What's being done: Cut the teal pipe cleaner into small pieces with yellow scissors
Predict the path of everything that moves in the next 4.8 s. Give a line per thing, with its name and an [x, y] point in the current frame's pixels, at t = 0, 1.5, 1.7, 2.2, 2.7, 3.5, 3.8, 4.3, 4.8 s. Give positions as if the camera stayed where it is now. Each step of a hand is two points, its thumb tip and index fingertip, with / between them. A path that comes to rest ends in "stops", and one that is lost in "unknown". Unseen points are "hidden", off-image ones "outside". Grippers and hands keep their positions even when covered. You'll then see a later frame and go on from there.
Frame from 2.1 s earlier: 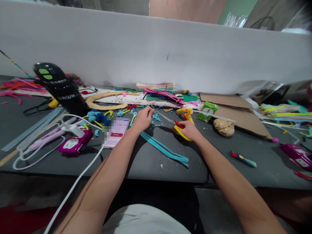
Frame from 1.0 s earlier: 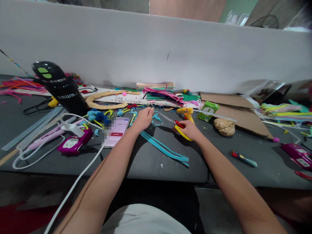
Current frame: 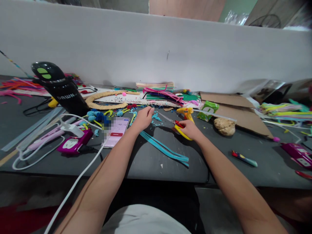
short teal pipe cleaner piece: [155, 112] [155, 112] [155, 112] [154, 111] [146, 111] [134, 111] [134, 111] hidden hidden
left hand: [154, 109]/[152, 116] [154, 109]/[151, 117] [154, 108]/[151, 117] [153, 108]/[151, 117] [146, 113]/[143, 119] [154, 119]/[152, 120] [152, 121]/[152, 123] [150, 112]/[149, 113] [153, 112]/[153, 114]

